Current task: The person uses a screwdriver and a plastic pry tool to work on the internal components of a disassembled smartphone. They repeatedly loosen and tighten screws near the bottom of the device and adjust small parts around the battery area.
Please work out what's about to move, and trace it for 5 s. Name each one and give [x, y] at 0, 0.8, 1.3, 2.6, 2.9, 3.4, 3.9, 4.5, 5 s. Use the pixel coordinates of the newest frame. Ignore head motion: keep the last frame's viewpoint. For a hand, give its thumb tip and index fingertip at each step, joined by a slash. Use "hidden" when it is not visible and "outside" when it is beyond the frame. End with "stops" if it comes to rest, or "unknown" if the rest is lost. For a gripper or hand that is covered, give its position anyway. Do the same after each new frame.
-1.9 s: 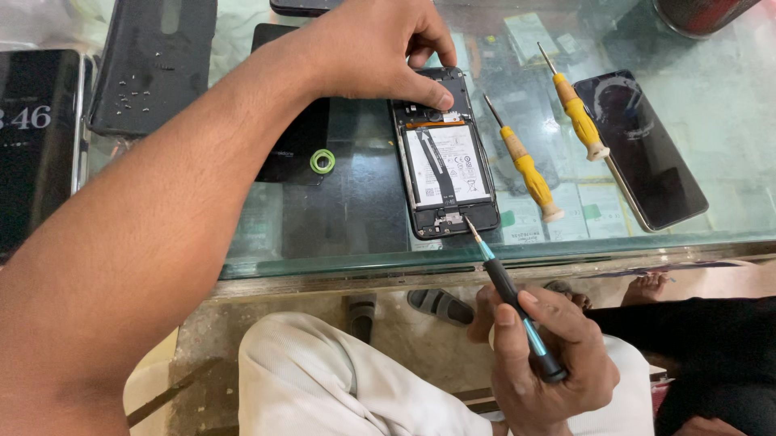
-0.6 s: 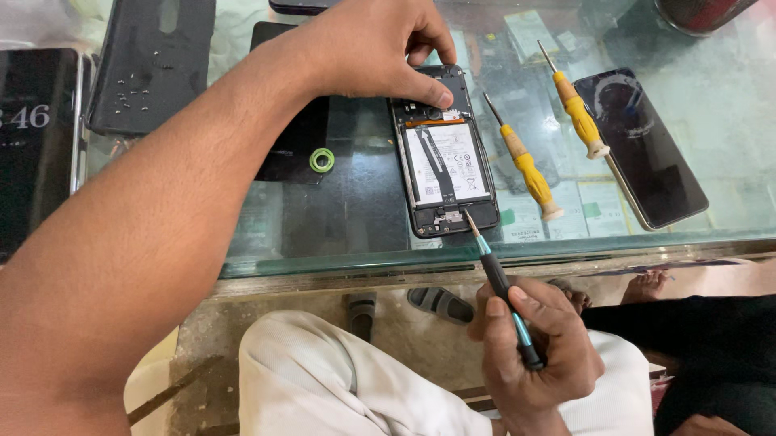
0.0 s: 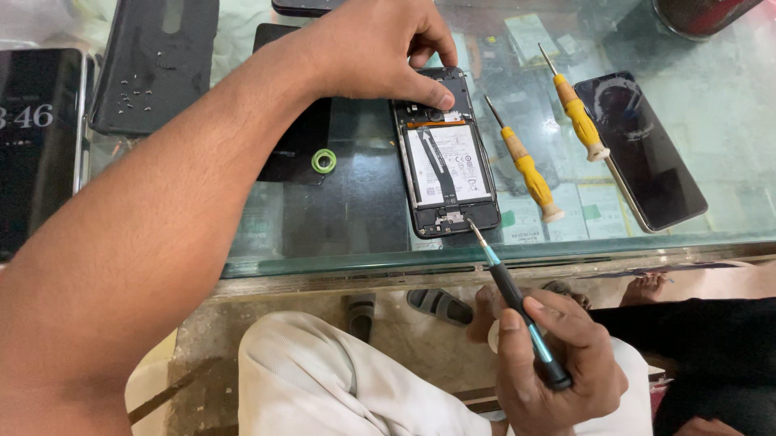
black and teal precision tool: [513, 298] [520, 298] [585, 206] [576, 145] stops
yellow screwdriver: [526, 167] [526, 167] [526, 167] [580, 212] [578, 213] [525, 172] [507, 177] [513, 173] [519, 177]
right hand: [513, 303]/[535, 306] [520, 304]/[543, 307] [581, 221]/[590, 211] [618, 202]/[647, 186] [619, 208]/[643, 184] [513, 159]/[522, 132] [490, 181]/[495, 139] [513, 197]/[470, 155] [497, 203]/[469, 140]

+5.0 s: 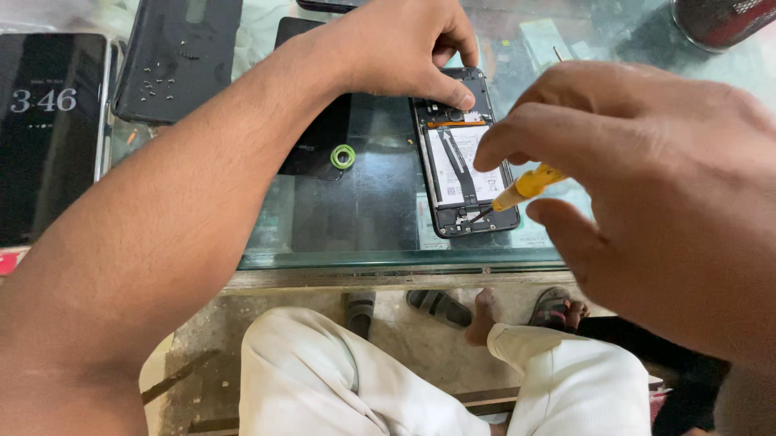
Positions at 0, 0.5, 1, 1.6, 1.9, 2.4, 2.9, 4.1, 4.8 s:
yellow screwdriver: [537, 180] [538, 178] [533, 184] [555, 180] [537, 198] [532, 169] [547, 179] [565, 207] [560, 198]
right hand: [514, 206]/[489, 141] [503, 188]/[501, 110] [516, 203]/[502, 148] [509, 192]/[516, 131] [517, 183]/[534, 117] [548, 159]/[517, 124] [513, 192]/[521, 128] [517, 217]/[528, 190] [530, 210]/[540, 201]

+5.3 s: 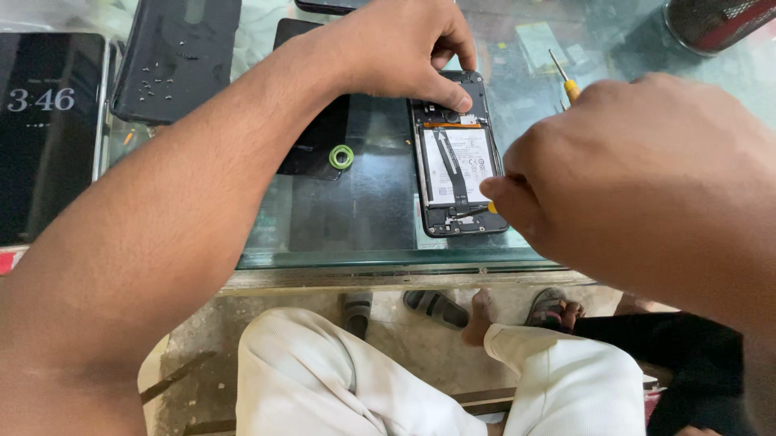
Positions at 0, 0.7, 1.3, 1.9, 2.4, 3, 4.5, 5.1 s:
yellow screwdriver: [493, 207] [493, 205] [511, 197] [525, 184] [519, 179] [522, 194] [592, 232] [592, 230]
right hand: [514, 192]/[571, 212] [519, 196]/[494, 154] [483, 208]/[445, 141] [489, 199]/[477, 117] [485, 201]/[486, 126] [526, 187]/[532, 140] [565, 232]/[571, 214] [561, 229]/[572, 213]

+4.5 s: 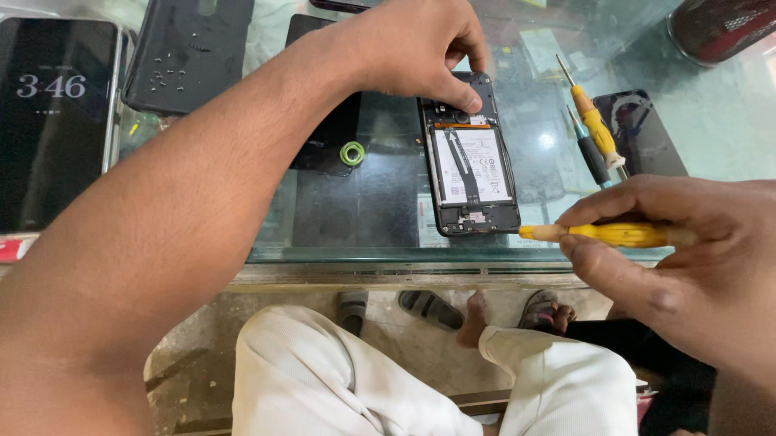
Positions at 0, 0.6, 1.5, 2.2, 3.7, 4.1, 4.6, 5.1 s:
yellow screwdriver: [594, 235] [594, 233] [535, 203] [540, 196] [571, 198] [561, 202] [564, 199] [630, 248]
right hand: [568, 235]/[574, 217] [564, 232]/[574, 216] [518, 218]/[511, 214] [489, 234]/[483, 161] [522, 227]/[542, 162] [538, 231]/[536, 169] [543, 225]/[530, 170] [604, 249]/[602, 223]

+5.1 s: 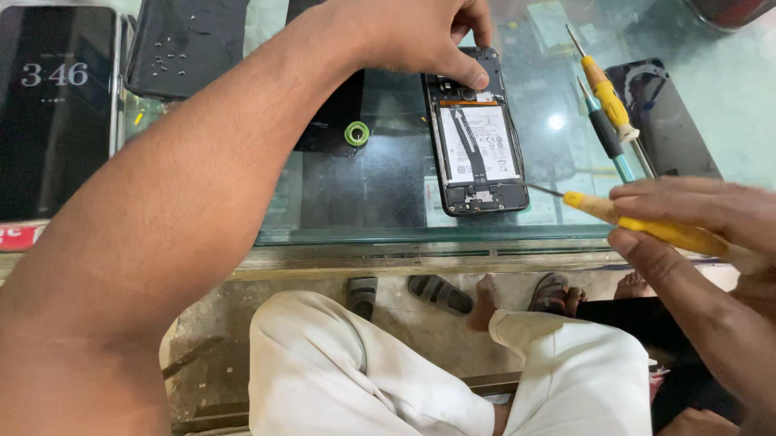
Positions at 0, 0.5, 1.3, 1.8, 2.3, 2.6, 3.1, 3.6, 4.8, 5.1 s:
yellow screwdriver: [643, 224] [600, 200] [582, 183] [517, 170] [527, 160] [540, 165] [564, 171] [568, 174] stops
right hand: [615, 225]/[613, 199] [589, 205]/[584, 185] [559, 191]/[557, 172] [505, 195]/[488, 174] [516, 180]/[489, 132] [520, 180]/[505, 130] [509, 184]/[525, 164] [529, 190]/[544, 172] [535, 198]/[549, 170] [528, 190]/[540, 168]

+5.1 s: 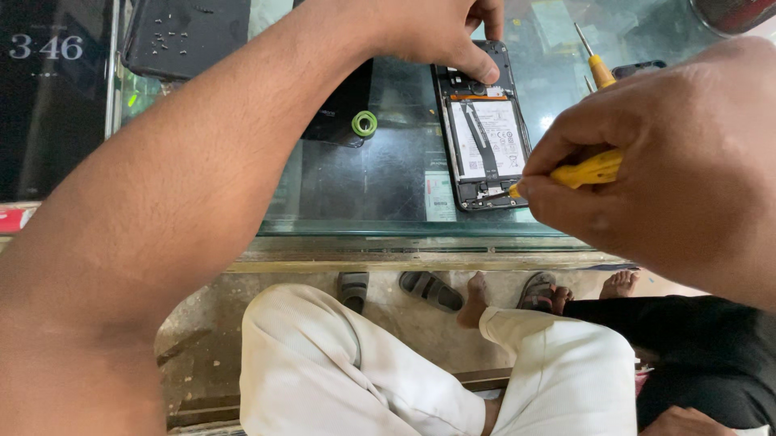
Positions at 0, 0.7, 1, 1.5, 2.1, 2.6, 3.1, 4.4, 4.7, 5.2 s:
yellow screwdriver: [571, 177] [556, 176] [555, 172] [573, 162] [575, 178] [570, 176] [530, 178] [527, 185] [543, 179] [550, 172]
right hand: [533, 188]/[545, 166] [508, 211]/[512, 136] [523, 189]/[514, 138] [534, 178]/[532, 142] [533, 193]/[548, 183] [532, 189]/[551, 175] [526, 194]/[534, 184] [548, 203]/[502, 181] [539, 209]/[507, 159] [516, 186]/[497, 124]

